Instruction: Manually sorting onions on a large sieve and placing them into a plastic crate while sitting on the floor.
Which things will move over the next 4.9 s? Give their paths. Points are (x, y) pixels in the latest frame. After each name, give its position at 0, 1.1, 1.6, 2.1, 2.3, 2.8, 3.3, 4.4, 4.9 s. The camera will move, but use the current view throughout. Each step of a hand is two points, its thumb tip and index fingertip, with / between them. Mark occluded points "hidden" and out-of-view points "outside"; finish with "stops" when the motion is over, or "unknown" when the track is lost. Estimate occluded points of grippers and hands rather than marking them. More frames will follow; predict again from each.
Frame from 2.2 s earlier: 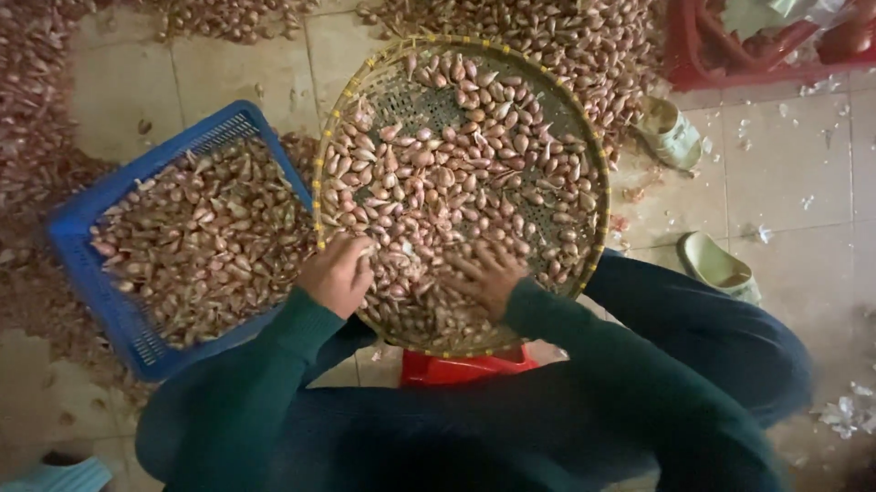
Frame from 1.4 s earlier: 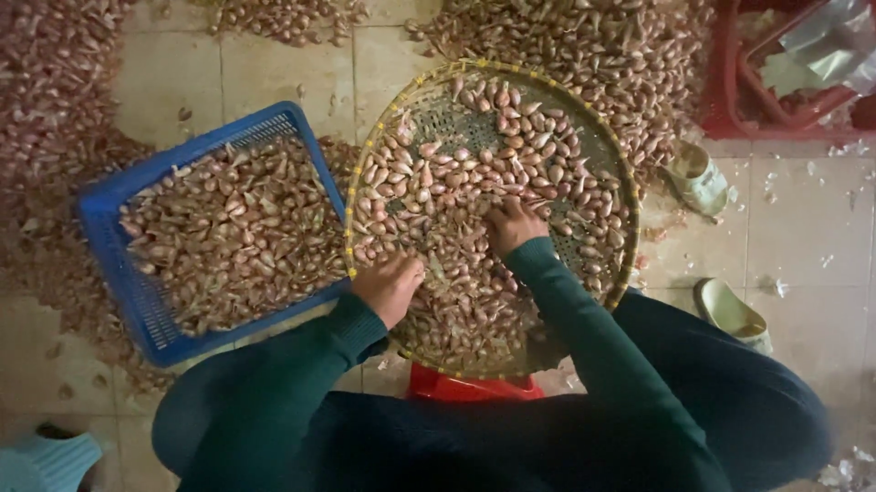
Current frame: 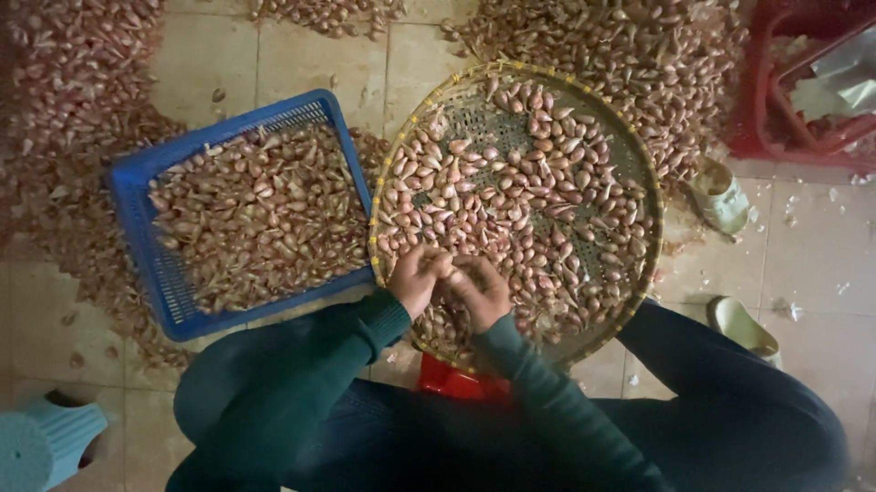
small shallot with loose skin: (446, 269) (460, 294) (471, 293) (413, 261) (353, 232) hidden hidden hidden hidden
left hand: (449, 258)/(446, 258) (456, 286)/(440, 303) (465, 294)/(468, 294) (425, 256)/(426, 259) (364, 231)/(359, 228) (479, 266)/(479, 267) (468, 266)/(496, 246) (487, 256)/(496, 248) (537, 294)/(528, 266)
right hand: (457, 270)/(455, 262) (449, 304)/(456, 298) (478, 290)/(477, 288) (715, 290)/(733, 277) (618, 262)/(616, 246) (574, 260)/(573, 240) (542, 287)/(529, 262) (556, 263)/(554, 248) (577, 247)/(574, 242)

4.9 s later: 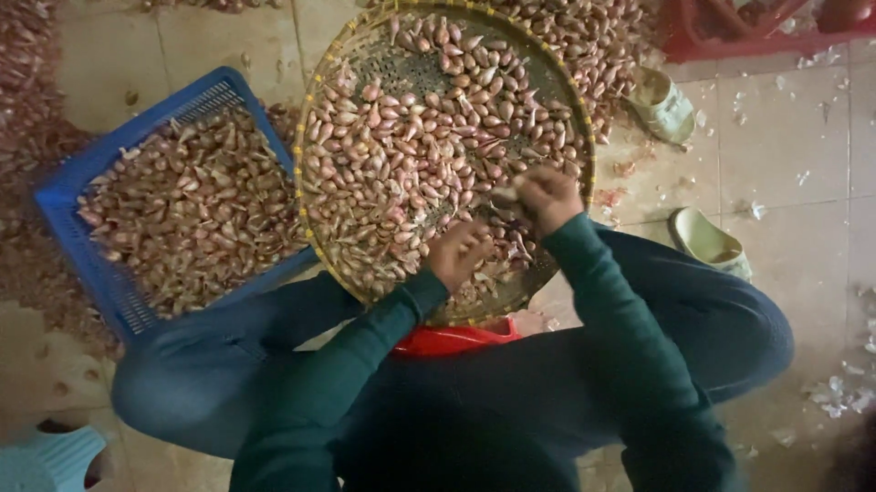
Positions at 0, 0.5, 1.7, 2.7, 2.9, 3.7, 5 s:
small dry shallot: (504, 197) (474, 213) hidden hidden hidden hidden hidden
left hand: (486, 239)/(476, 213) (469, 225)/(467, 211) (306, 201)/(310, 188) (332, 186)/(336, 167) (367, 195)/(365, 177) (397, 194)/(403, 190) (434, 222)/(438, 219)
right hand: (516, 184)/(514, 180) (484, 202)/(490, 201) (421, 236)/(409, 221) (500, 183)/(493, 176) (507, 178)/(508, 168) (612, 170)/(606, 163) (531, 231)/(532, 226)

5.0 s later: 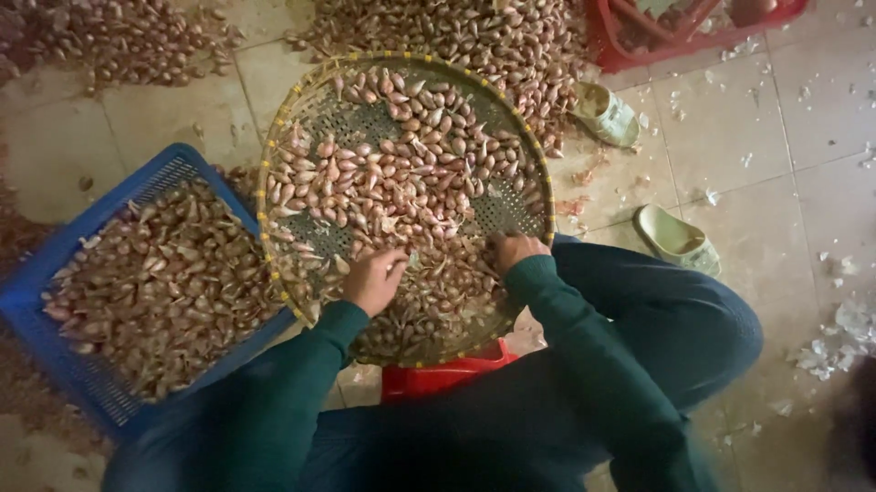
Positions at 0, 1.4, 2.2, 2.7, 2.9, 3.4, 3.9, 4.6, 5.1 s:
handful of small shallots: hidden hidden (439, 287) (425, 280) (408, 286) (223, 334) (137, 274) hidden hidden
left hand: (401, 263)/(405, 259) (420, 265)/(407, 262) (440, 274)/(433, 273) (408, 275)/(404, 270) (386, 262)/(392, 264) (224, 312)/(233, 300) (135, 266)/(94, 266) (423, 302)/(423, 260) (388, 261)/(379, 231)
right hand: (498, 254)/(498, 249) (535, 260)/(533, 247) (440, 269)/(443, 268) (440, 247)/(438, 251) (421, 257)/(415, 258) (190, 353)/(175, 318) (355, 276)/(333, 240) (471, 284)/(446, 260) (501, 227)/(486, 194)

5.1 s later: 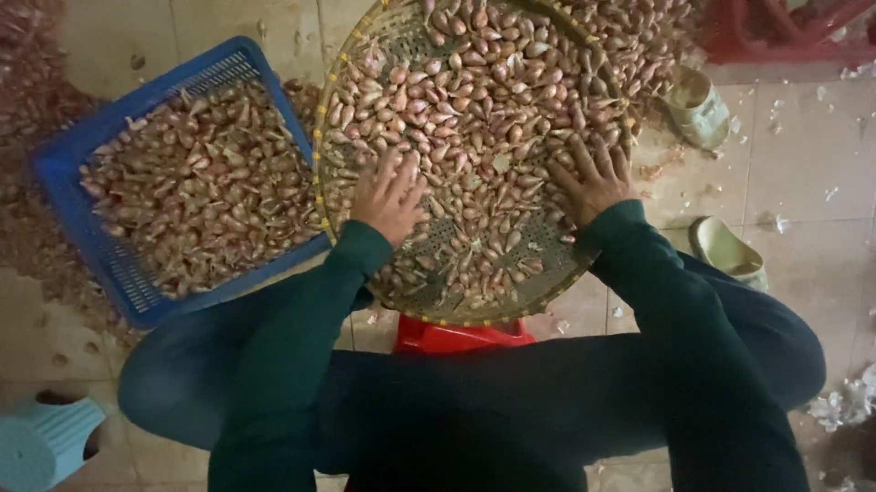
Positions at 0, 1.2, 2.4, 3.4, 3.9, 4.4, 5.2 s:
small bunch of shallots: hidden hidden (488, 164) (237, 201) hidden hidden hidden
left hand: (429, 212)/(426, 179) (470, 194)/(465, 187) (493, 184)/(495, 173) (235, 198)/(239, 196) (346, 219)/(344, 218) (398, 254)/(392, 254) (396, 267)/(405, 254)
right hand: (554, 200)/(548, 162) (496, 241)/(495, 219) (580, 148)/(581, 126) (384, 203)/(379, 187) (445, 186)/(449, 172) (561, 164)/(571, 168) (507, 221)/(515, 216)

